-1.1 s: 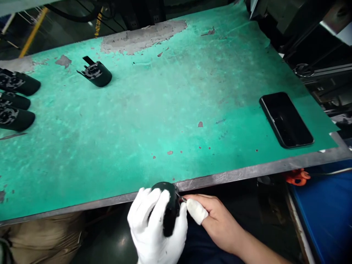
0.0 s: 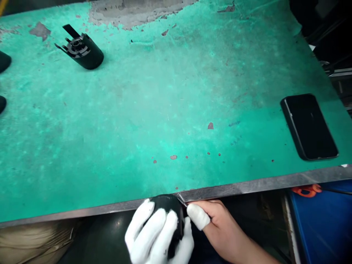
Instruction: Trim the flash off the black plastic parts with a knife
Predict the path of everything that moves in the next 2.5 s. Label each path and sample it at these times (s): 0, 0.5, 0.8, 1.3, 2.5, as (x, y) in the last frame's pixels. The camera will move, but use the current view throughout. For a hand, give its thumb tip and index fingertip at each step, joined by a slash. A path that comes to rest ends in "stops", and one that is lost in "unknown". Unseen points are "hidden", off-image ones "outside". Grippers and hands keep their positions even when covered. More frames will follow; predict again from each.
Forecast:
left hand: (178, 212)/(174, 216) (178, 212)/(174, 219) (178, 212)/(174, 220) (178, 217)/(179, 223) (179, 217)/(180, 226)

